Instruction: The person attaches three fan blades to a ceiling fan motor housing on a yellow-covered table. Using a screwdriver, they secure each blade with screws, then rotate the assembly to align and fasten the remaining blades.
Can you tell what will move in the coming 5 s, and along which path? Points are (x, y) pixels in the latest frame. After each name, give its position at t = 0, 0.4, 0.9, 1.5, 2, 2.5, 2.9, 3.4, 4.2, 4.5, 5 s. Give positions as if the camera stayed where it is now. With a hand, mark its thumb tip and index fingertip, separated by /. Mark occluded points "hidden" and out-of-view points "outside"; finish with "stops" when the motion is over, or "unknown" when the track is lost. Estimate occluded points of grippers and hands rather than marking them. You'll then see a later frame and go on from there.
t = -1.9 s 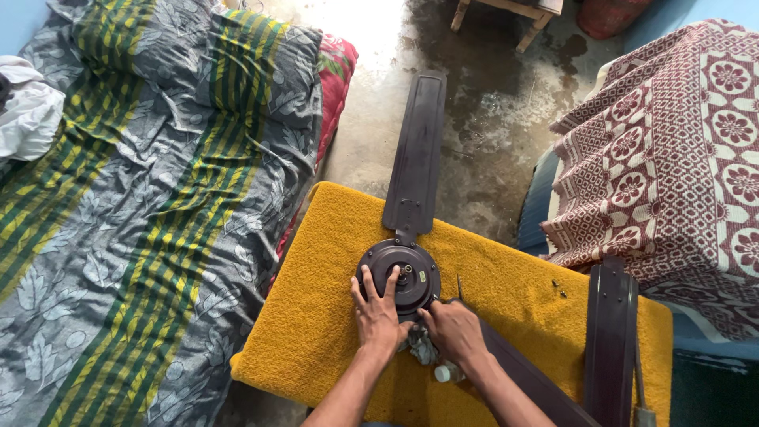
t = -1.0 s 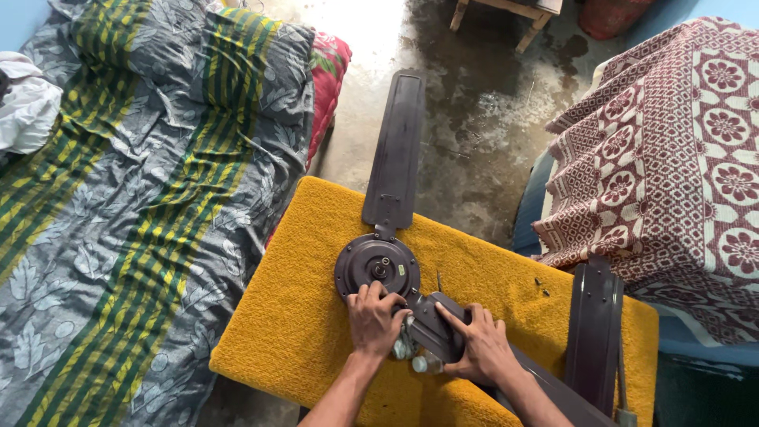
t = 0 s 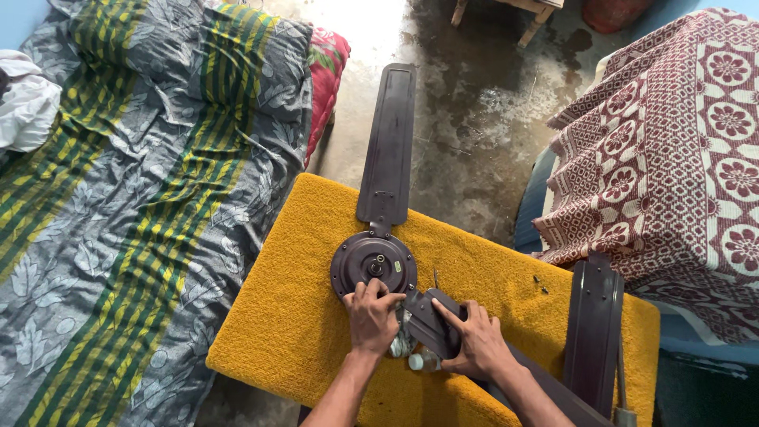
dark brown fan blade: (519, 370) (520, 371) (520, 373) (520, 376) (516, 376) (499, 382) (469, 375) stops
left hand: (398, 303)/(403, 296) (407, 304)/(403, 295) (406, 305)/(404, 297) (409, 311)/(397, 297) (403, 303)/(399, 293) (400, 303)/(402, 297) (397, 307)/(396, 292) (421, 287)/(415, 277) (406, 293)/(344, 248) (401, 293)/(346, 247) (399, 296)/(346, 247)
right hand: (444, 371)/(433, 300) (441, 371)/(433, 301) (441, 372)/(434, 302) (443, 371)/(434, 302) (438, 372)/(430, 301) (424, 361)/(437, 300) (435, 282)/(443, 279) (437, 285)/(434, 280) (452, 300)/(438, 292) (442, 283)/(435, 278) (441, 286)/(433, 281)

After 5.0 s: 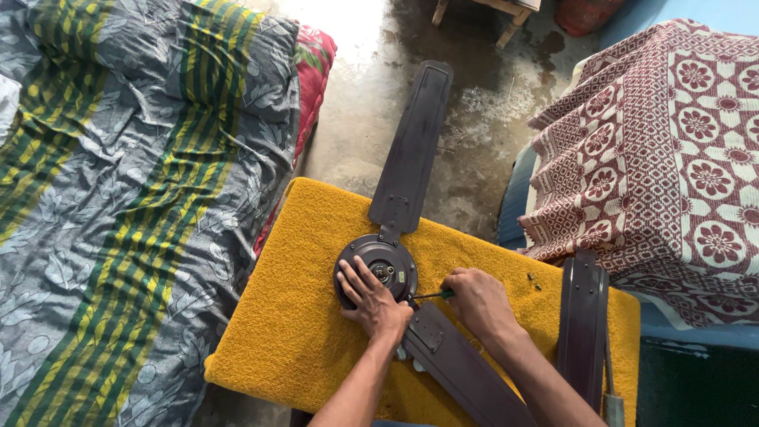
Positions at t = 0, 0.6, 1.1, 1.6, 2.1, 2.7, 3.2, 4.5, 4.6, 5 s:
green-handled screwdriver: (440, 294) (437, 296) (436, 296) (429, 296) (435, 297) (435, 298) (433, 296) (429, 300) stops
right hand: (452, 294)/(444, 290) (450, 295)/(444, 293) (446, 293)/(444, 292) (450, 302)/(452, 305) (441, 294)/(455, 293) (446, 295)/(444, 278) (437, 299)/(457, 296) (438, 297)/(451, 304) (430, 307)/(450, 293) (434, 300)/(450, 296)

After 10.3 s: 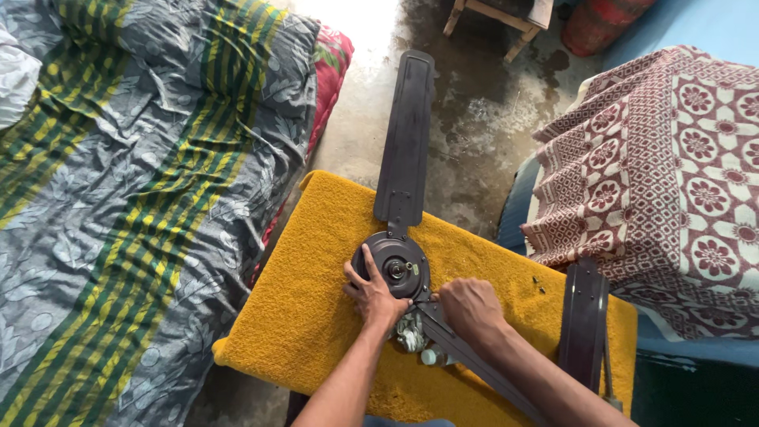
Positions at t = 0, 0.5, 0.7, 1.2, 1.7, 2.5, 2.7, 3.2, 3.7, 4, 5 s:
ceiling fan motor housing with blade: (390, 269) (392, 270) (391, 271) (392, 270) (390, 269) (394, 267) (391, 267) (393, 267) (393, 274) (389, 286) (401, 298)
dark brown fan blade: (500, 374) (500, 374) (500, 374) (500, 374) (500, 374) (500, 374) (500, 374) (500, 374) (500, 374) (511, 381) (540, 270)
green-handled screwdriver: (435, 300) (437, 304) (436, 305) (437, 304) (437, 309) (435, 302) (434, 305) (434, 305) (451, 338) (476, 377) (478, 330)
left hand: (405, 307)/(362, 245) (406, 307)/(362, 245) (407, 306)/(361, 245) (406, 306)/(362, 244) (405, 305)/(361, 243) (408, 304)/(362, 242) (407, 303)/(363, 242) (409, 302)/(365, 244) (407, 305)/(362, 252) (369, 262)/(349, 249) (371, 310)/(363, 301)
right hand: (446, 299)/(458, 306) (445, 305)/(457, 312) (457, 300)/(453, 299) (457, 302)/(453, 305) (448, 305)/(457, 319) (448, 307)/(448, 305) (444, 315)/(445, 313) (444, 308)/(448, 305) (451, 343)/(461, 336) (455, 366)/(469, 377) (464, 322)/(476, 325)

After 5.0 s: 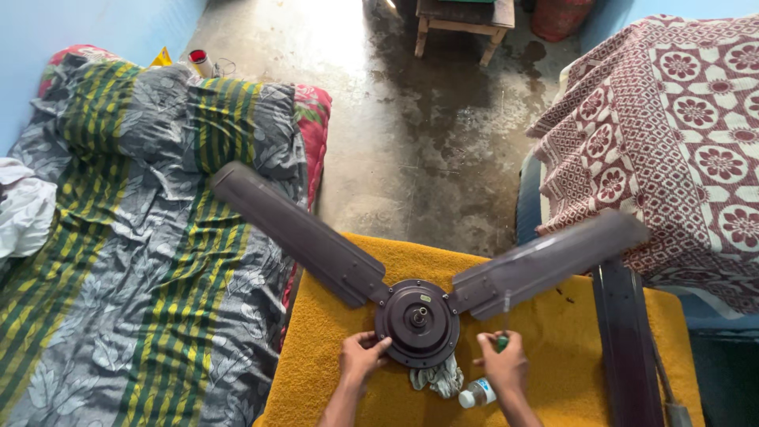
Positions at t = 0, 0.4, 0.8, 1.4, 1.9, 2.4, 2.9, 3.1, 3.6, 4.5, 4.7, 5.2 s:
ceiling fan motor housing with blade: (417, 323) (418, 320) (416, 311) (413, 311) (403, 304) stops
dark brown fan blade: (548, 263) (478, 199) (412, 175) (383, 179) (360, 181) (361, 171) stops
dark brown fan blade: (627, 353) (627, 353) (627, 353) (627, 353) (627, 353) (627, 353) (636, 359) (644, 358) (625, 364) (570, 352) stops
green-handled screwdriver: (502, 338) (472, 323) (470, 307) (458, 299) (455, 290) (484, 352) stops
left hand: (389, 343)/(380, 335) (410, 356)/(397, 355) (433, 359)/(418, 377) (396, 304)/(366, 298) (391, 298)/(358, 296) (412, 312)/(392, 285) (579, 377)/(576, 349) (575, 375)/(569, 349) (550, 347)/(536, 331) (493, 334)/(480, 334) (470, 330)/(465, 331) (458, 330)/(464, 332)
right hand: (483, 335)/(497, 334) (449, 335)/(468, 330) (451, 316)/(463, 314) (448, 313)/(457, 305) (447, 298)/(450, 294) (501, 328)/(505, 317) (597, 371)/(644, 355) (599, 373)/(651, 349) (607, 365)/(614, 336) (536, 379)/(539, 295) (537, 380)/(532, 299) (528, 365)/(522, 299)

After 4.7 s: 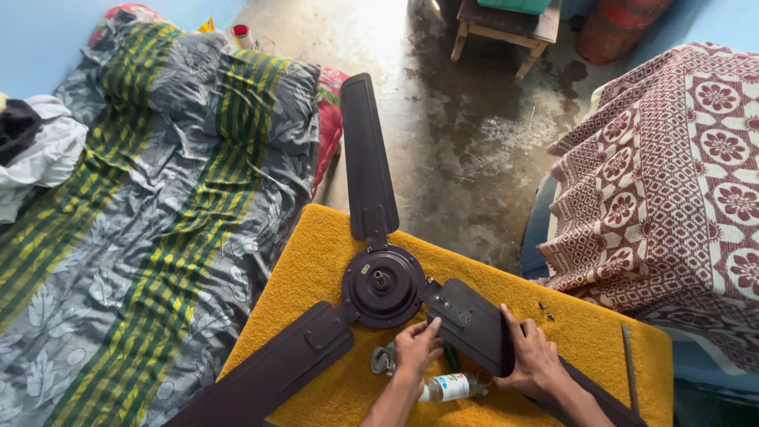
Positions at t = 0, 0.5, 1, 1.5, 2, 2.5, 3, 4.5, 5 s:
dark brown fan blade: (527, 358) (532, 358) (525, 356) (519, 357) (522, 351) (524, 344) (523, 342) (535, 341) (541, 337)
small dark screw: (542, 306) (542, 306) (536, 304) (427, 287) (414, 281) (410, 284) stops
left hand: (436, 321)/(433, 324) (427, 322)/(434, 326) (425, 320)/(433, 322) (427, 318)/(434, 321) (428, 313)/(436, 314) (429, 310)/(438, 312) (430, 309)/(436, 309) stops
right hand: (493, 384)/(504, 303) (489, 370)/(497, 304) (533, 304)/(536, 298) (436, 291)/(431, 283) (421, 287)/(415, 276) (419, 286)/(410, 282) (421, 288)/(413, 282) (419, 286)/(425, 285) (412, 285)/(425, 285)

